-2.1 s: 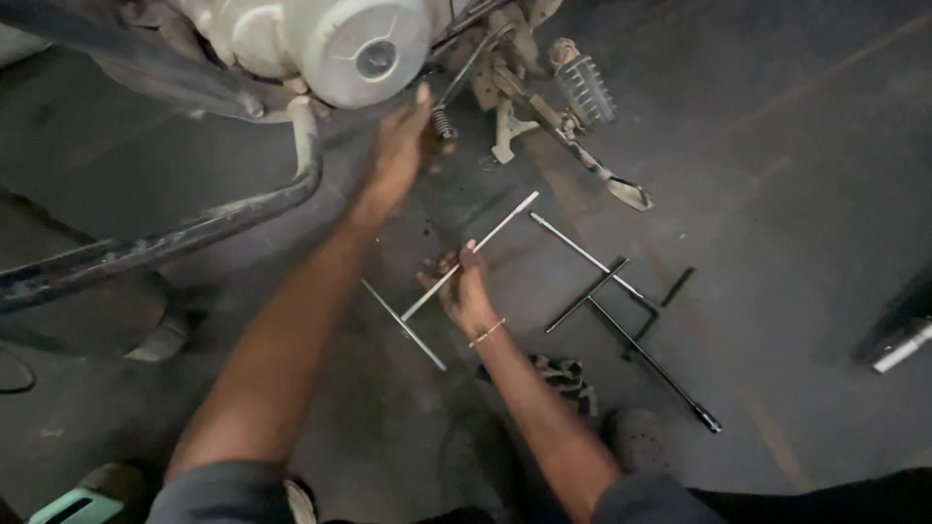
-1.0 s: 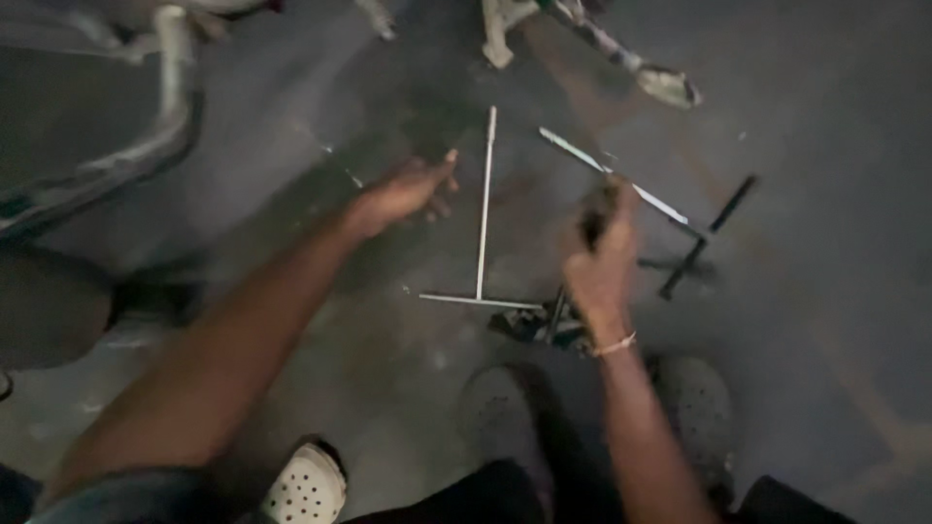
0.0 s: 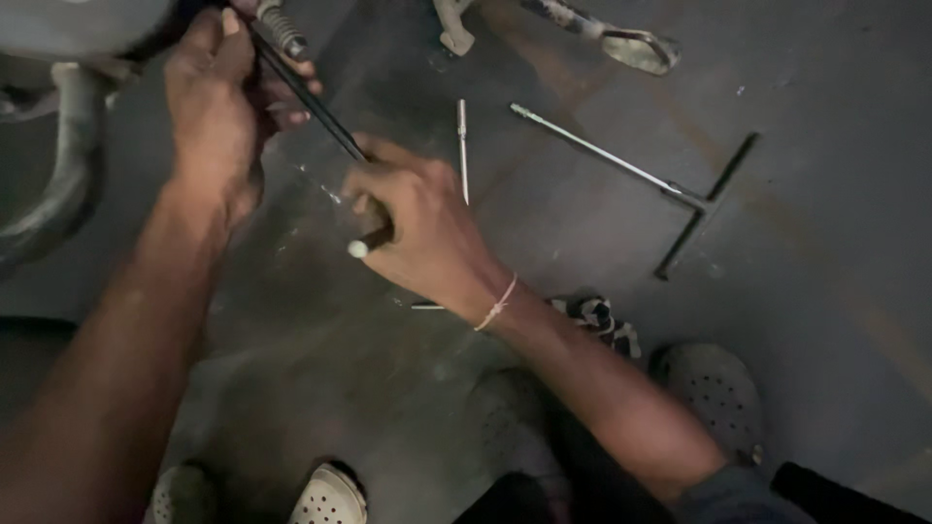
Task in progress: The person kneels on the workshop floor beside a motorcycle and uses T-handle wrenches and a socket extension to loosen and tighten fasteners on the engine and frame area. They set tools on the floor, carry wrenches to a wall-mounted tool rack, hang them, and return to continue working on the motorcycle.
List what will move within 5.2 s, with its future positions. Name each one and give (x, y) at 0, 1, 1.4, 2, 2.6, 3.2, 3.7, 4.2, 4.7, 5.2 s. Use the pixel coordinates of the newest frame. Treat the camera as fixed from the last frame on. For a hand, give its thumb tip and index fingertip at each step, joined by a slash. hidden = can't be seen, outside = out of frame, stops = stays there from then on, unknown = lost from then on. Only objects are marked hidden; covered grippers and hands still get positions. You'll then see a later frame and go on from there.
black T-handle socket wrench: (323, 116) (307, 93) (336, 102) (349, 101) (322, 90) (401, 141) (387, 127) (407, 132) (409, 129) (390, 129)
left hand: (225, 10)/(264, 17) (363, 142)/(346, 67) (533, 182)/(487, 159) (521, 138)/(476, 145) (556, 114)/(490, 53) (360, 79)/(418, 87) (360, 76)/(413, 84) (358, 75)/(418, 71) (364, 65)/(416, 56) (360, 60)/(422, 62)
right hand: (364, 229)/(360, 199) (375, 166)/(399, 108) (430, 180)/(417, 144) (473, 173)/(427, 156) (456, 152)/(410, 135) (449, 217)/(411, 185) (387, 192)/(405, 131) (468, 107)/(439, 112) (435, 185)/(414, 139) (376, 191)/(391, 96)

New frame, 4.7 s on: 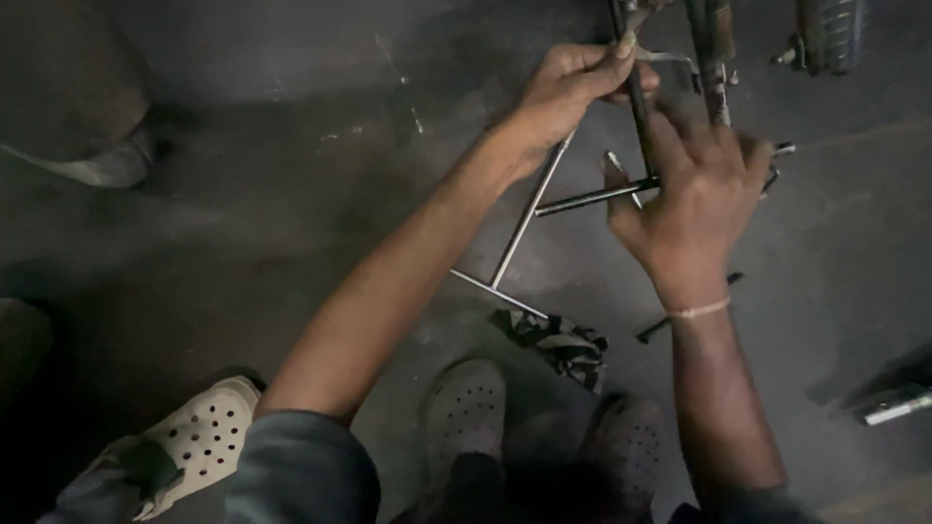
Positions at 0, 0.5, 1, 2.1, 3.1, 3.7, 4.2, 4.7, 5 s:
left hand: (632, 54)/(653, 75) (631, 48)/(650, 81) (627, 62)/(641, 87) (619, 58)/(632, 90) (702, 181)/(708, 149) (686, 183)/(700, 167) (687, 194)/(692, 159) (688, 191)/(688, 155) (685, 200)/(685, 156)
right hand: (614, 175)/(648, 133) (603, 151)/(674, 93) (637, 107)/(652, 76) (657, 117)/(698, 84) (605, 163)/(624, 137) (573, 177)/(610, 137) (566, 179)/(602, 139) (587, 162)/(607, 130) (588, 166)/(610, 131)

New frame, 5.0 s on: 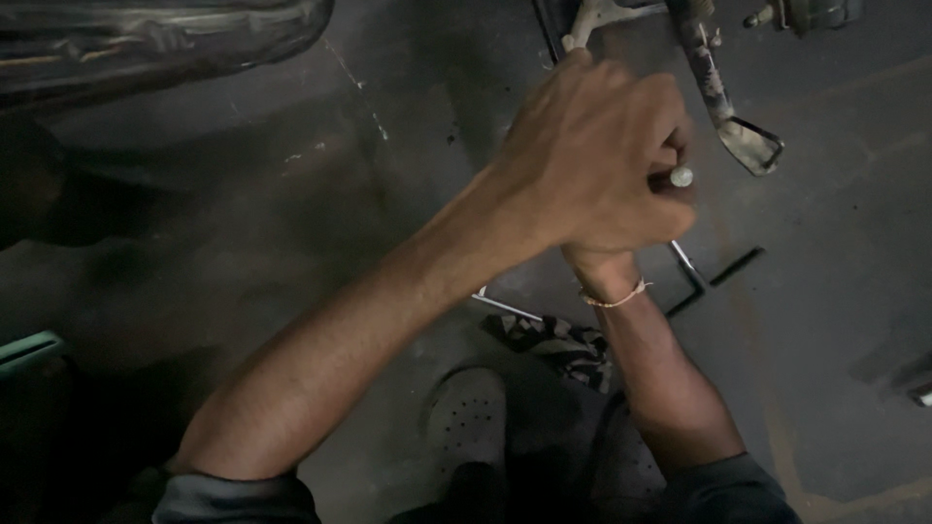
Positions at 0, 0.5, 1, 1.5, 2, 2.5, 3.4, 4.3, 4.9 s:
all-silver T-handle wrench: (486, 297) (486, 297) (486, 297) (486, 297) (486, 297) (486, 297) (486, 297) (522, 217) (564, 237)
black T-handle socket wrench: (585, 105) (587, 107) (585, 105) (587, 105) (585, 107) (582, 107) (576, 120) (630, 183) (562, 181)
silver T-wrench with dark handle: (684, 261) (684, 261) (684, 261) (684, 261) (684, 261) (684, 261) (684, 261) (646, 202) (583, 184)
left hand: (654, 202)/(650, 150) (656, 198)/(647, 159) (663, 190)/(644, 160) (681, 192)/(649, 133) (668, 186)/(634, 155) (672, 190)/(639, 155) (474, 177)/(452, 146) (511, 277)/(509, 274) (602, 301)/(582, 277)
right hand: (546, 169)/(569, 125) (559, 181)/(580, 121) (576, 181)/(578, 123) (585, 174)/(581, 119) (593, 182)/(580, 126) (592, 184)/(577, 129) (655, 112)/(558, 89) (656, 234)/(666, 217) (576, 229)/(567, 225)

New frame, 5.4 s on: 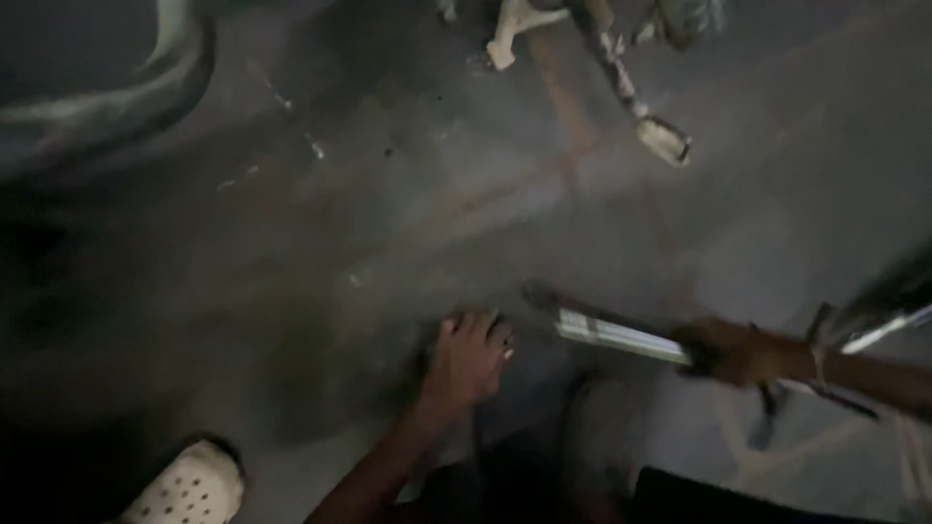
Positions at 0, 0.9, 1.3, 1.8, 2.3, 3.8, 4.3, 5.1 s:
all-silver T-handle wrench: (626, 341) (833, 409) hidden hidden hidden hidden hidden hidden
black T-handle socket wrench: (641, 325) (914, 408) hidden hidden hidden hidden hidden hidden
silver T-wrench with dark handle: (633, 333) (918, 400) hidden hidden hidden hidden hidden hidden
black and grey striped rag: (473, 332) outside hidden hidden hidden hidden hidden hidden
left hand: (511, 350)/(506, 321) outside/(687, 498) unknown
right hand: (677, 369)/(659, 353) outside unknown

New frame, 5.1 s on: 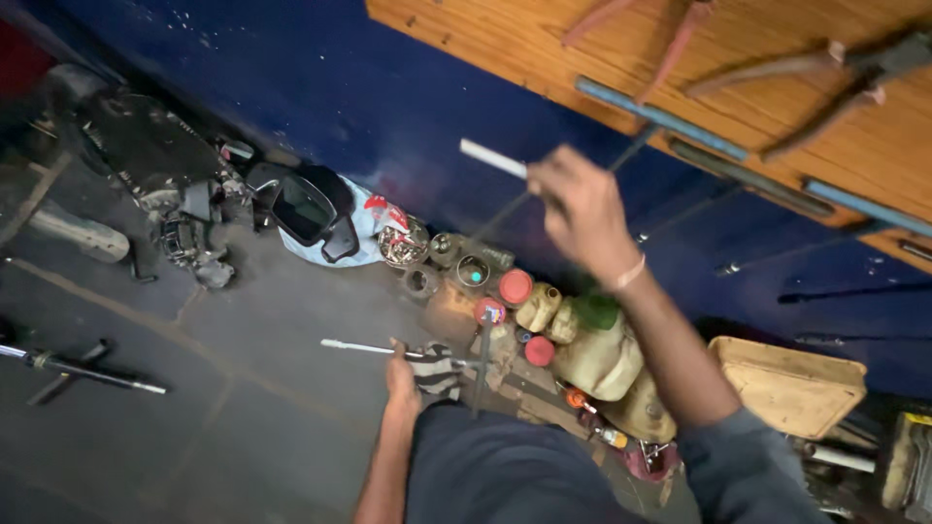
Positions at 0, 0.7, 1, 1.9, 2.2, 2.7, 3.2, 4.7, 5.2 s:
all-silver T-handle wrench: (517, 196) (535, 127) (534, 138) (528, 123) (528, 123) (528, 123) hidden hidden hidden
silver T-wrench with dark handle: (408, 354) (409, 126) (446, 85) (446, 76) (446, 76) (446, 76) hidden hidden hidden
black and grey striped rag: (434, 371) (411, 158) (449, 109) (486, 267) (492, 384) (387, 474) (197, 515) outside outside
left hand: (396, 333)/(419, 339) (379, 150)/(385, 132) (412, 95)/(428, 88) (498, 308)/(466, 248) (500, 411)/(494, 397) outside/(380, 479) outside outside outside
right hand: (550, 194)/(532, 176) (538, 106)/(530, 92) (544, 101)/(532, 92) (479, 276)/(485, 242) (476, 349)/(465, 350) (394, 440)/(387, 424) (179, 492)/(175, 498) outside outside

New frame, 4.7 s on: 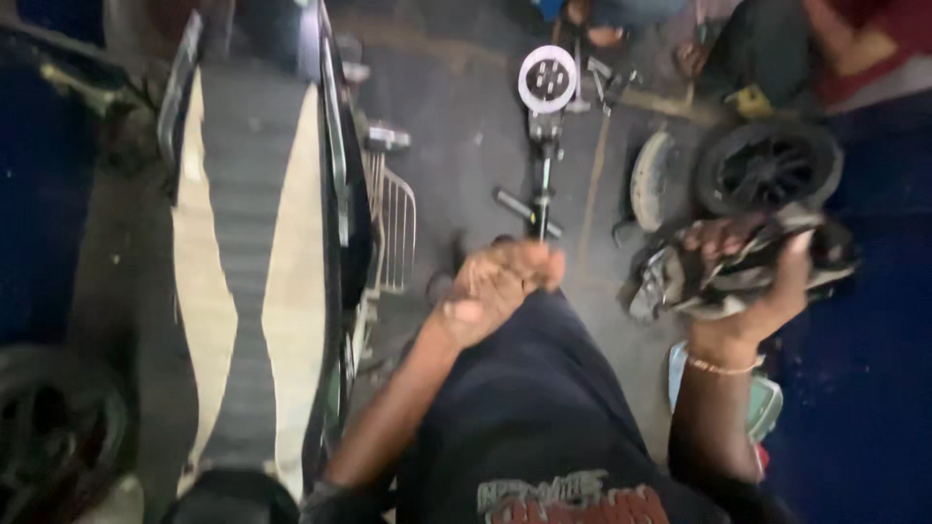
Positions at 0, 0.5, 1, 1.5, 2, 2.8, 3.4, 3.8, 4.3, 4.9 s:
black and grey striped rag: (750, 269) outside outside outside outside outside outside outside outside outside
left hand: (484, 310)/(548, 259) outside outside outside outside (180, 35)/(191, 65) (176, 248)/(185, 263) (181, 245)/(191, 263) (182, 248)/(195, 264) (158, 315)/(190, 312)
right hand: (806, 236)/(742, 254) outside outside outside outside outside outside outside outside outside

